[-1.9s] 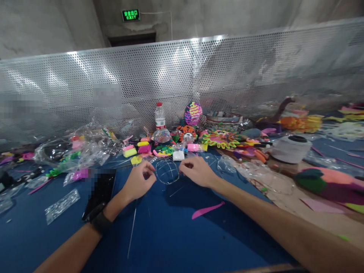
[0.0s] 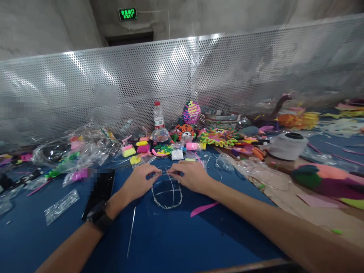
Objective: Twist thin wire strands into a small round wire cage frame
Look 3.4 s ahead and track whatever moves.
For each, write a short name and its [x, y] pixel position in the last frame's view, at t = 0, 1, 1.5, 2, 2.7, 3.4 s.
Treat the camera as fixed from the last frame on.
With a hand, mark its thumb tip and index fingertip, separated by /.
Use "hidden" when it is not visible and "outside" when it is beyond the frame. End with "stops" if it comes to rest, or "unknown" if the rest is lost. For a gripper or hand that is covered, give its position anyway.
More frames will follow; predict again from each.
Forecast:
round wire cage frame: [167, 191] [166, 187] [164, 189] [162, 194] [157, 177] [162, 174]
left hand: [161, 174]/[162, 175] [154, 177]/[157, 175] [144, 172]/[151, 172] [139, 176]/[144, 181] [138, 171]/[140, 172] [125, 177]/[126, 174]
right hand: [171, 173]/[169, 175] [174, 170]/[169, 171] [172, 175]/[165, 172] [170, 179]/[166, 179] [176, 171]/[175, 176] [178, 170]/[176, 172]

